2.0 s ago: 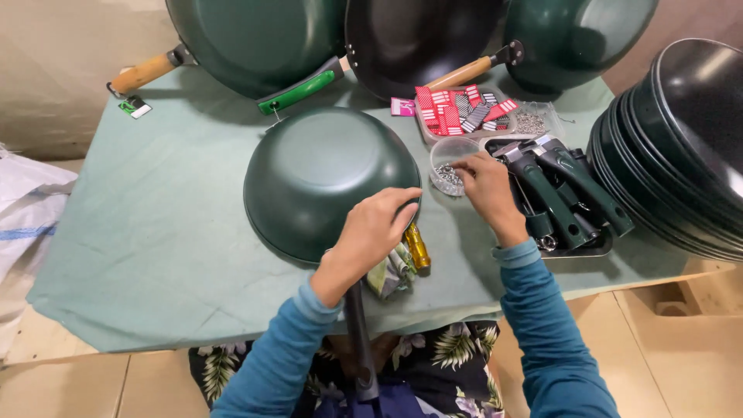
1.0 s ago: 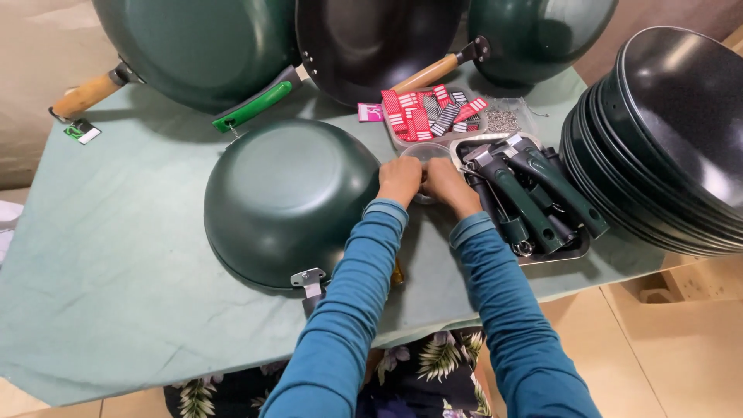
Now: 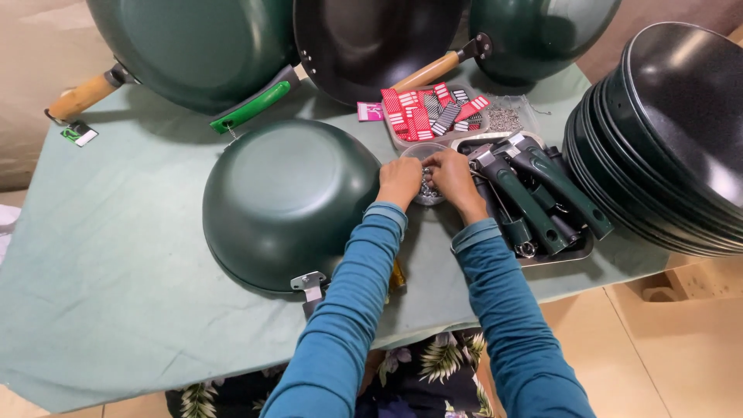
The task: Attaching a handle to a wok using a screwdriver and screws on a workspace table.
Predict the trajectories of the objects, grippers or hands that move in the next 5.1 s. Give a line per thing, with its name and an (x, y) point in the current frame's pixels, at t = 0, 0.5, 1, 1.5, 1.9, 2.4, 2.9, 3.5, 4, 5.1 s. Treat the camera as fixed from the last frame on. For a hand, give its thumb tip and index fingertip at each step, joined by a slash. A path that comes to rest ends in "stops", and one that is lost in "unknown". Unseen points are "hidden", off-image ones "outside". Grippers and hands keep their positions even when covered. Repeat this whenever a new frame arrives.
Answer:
small silver screw: hidden hidden hidden hidden (359, 177) (312, 284) (334, 291) hidden hidden hidden
left hand: (411, 169)/(411, 178) (411, 169)/(412, 178) (411, 171)/(411, 181) (417, 165)/(418, 165) (351, 181)/(357, 169) (281, 308)/(290, 287) (309, 292)/(307, 302) (291, 270)/(289, 293) (292, 273)/(298, 281) (296, 281)/(289, 301)
right hand: (428, 170)/(421, 167) (431, 165)/(421, 164) (431, 173)/(436, 169) (435, 161)/(435, 162) (365, 179)/(363, 174) (321, 268)/(301, 266) (355, 293)/(340, 288) (335, 289)/(344, 273) (315, 269)/(319, 243) (321, 270)/(322, 248)

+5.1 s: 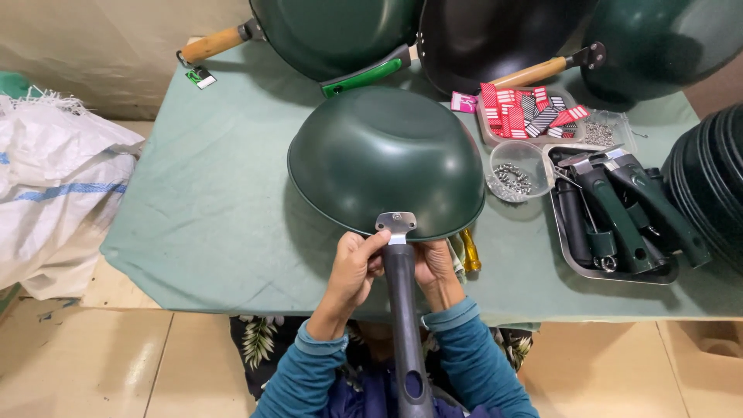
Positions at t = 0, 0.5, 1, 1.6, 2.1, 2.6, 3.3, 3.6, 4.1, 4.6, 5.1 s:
left hand: (389, 233)/(381, 249) (384, 224)/(374, 253) (374, 226)/(382, 238) (380, 225)/(386, 257) (386, 220)/(393, 256) (381, 218)/(392, 248) (378, 214)/(389, 244) (380, 212)/(395, 237) (377, 215)/(396, 230) (380, 208)/(401, 221) (380, 203)/(403, 213)
right hand: (407, 230)/(410, 211) (406, 230)/(407, 211) (411, 234)/(412, 213) (415, 249)/(417, 224) (404, 250)/(410, 230) (392, 259)/(395, 250) (414, 256)/(417, 257) (411, 232)/(416, 231) (402, 231)/(403, 230) (399, 228)/(401, 220) (393, 226)/(401, 219)

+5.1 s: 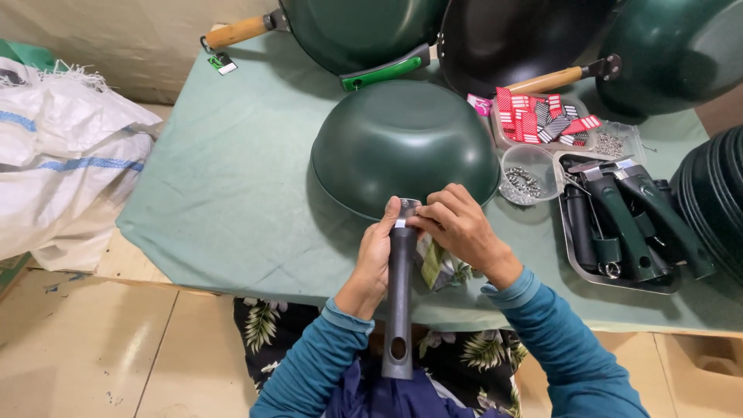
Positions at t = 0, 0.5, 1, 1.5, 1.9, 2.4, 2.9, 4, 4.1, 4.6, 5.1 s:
left hand: (396, 195)/(418, 207) (397, 197)/(418, 213) (397, 193)/(418, 208) (392, 200)/(411, 218) (394, 197)/(409, 218) (396, 199)/(410, 220) (395, 200)/(411, 218) (398, 202)/(406, 234) stops
right hand: (409, 217)/(418, 210) (420, 216)/(420, 210) (423, 217)/(417, 210) (419, 224)/(419, 203) (433, 216)/(419, 204) (452, 215)/(423, 216) (443, 213)/(424, 217) (408, 209)/(417, 213) (409, 208)/(418, 212) (426, 220)/(414, 212) (422, 208)/(411, 201)

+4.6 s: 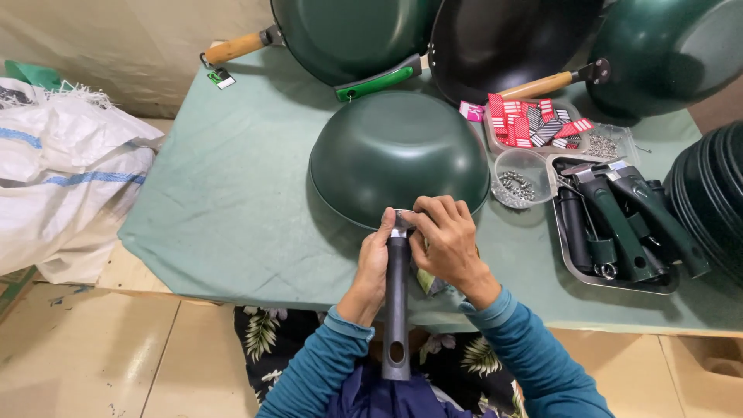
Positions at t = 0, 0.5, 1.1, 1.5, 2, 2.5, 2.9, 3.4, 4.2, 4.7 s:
left hand: (393, 210)/(399, 242) (394, 209)/(399, 241) (393, 207)/(397, 240) (394, 205)/(396, 237) (394, 201)/(399, 231) (391, 204)/(398, 232) (389, 209)/(391, 239) (385, 220)/(383, 244) (436, 211)/(436, 182) (503, 183)/(506, 176)
right hand: (418, 225)/(406, 218) (414, 214)/(402, 208) (407, 215)/(404, 210) (402, 217)/(407, 213) (404, 215)/(406, 215) (402, 215)/(407, 205) (404, 216)/(408, 219) (397, 226)/(399, 226) (520, 183)/(517, 180) (513, 193)/(509, 181)

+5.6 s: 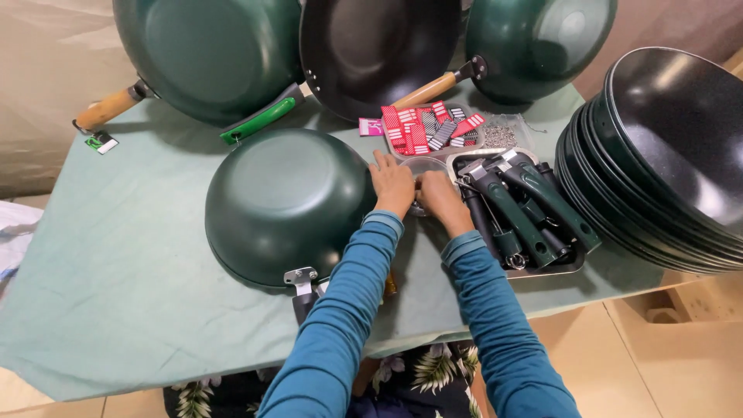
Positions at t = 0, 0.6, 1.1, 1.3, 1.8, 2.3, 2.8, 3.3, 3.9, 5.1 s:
small silver screw: hidden hidden hidden hidden (413, 169) (344, 230) (337, 267) (329, 303) hidden hidden
left hand: (403, 177)/(401, 175) (405, 173)/(400, 173) (405, 172)/(401, 171) (404, 175)/(403, 172) (412, 173)/(407, 167) (337, 240)/(340, 229) (278, 306)/(284, 299) (286, 290)/(282, 287) (296, 265)/(303, 266) (285, 269)/(287, 270)
right hand: (415, 190)/(416, 191) (422, 177)/(422, 176) (421, 180)/(421, 178) (419, 180)/(421, 179) (417, 171)/(417, 167) (351, 233)/(351, 228) (347, 301)/(348, 299) (336, 305)/(333, 297) (324, 290)/(323, 284) (323, 261)/(322, 257)

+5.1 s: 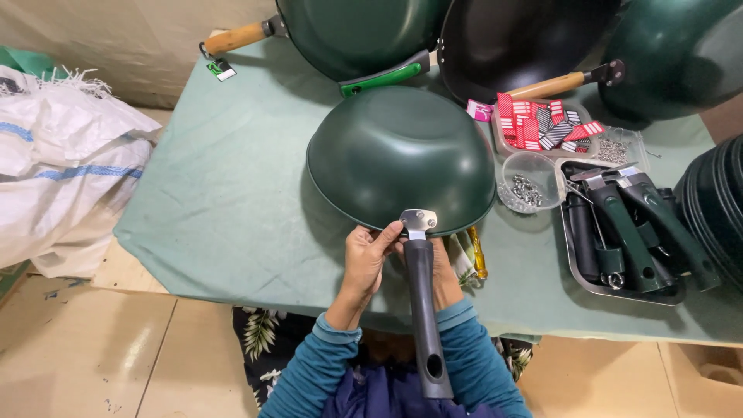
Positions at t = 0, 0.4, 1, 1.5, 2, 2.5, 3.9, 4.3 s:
left hand: (398, 225)/(397, 226) (392, 222)/(393, 227) (385, 228)/(386, 233) (383, 232)/(385, 234) stops
right hand: (417, 227)/(415, 222) (413, 223)/(405, 217) (463, 258)/(457, 244) (435, 267)/(433, 262) (438, 261)/(437, 253) (385, 227)/(389, 228) (384, 237)/(389, 231) (387, 235)/(389, 232)

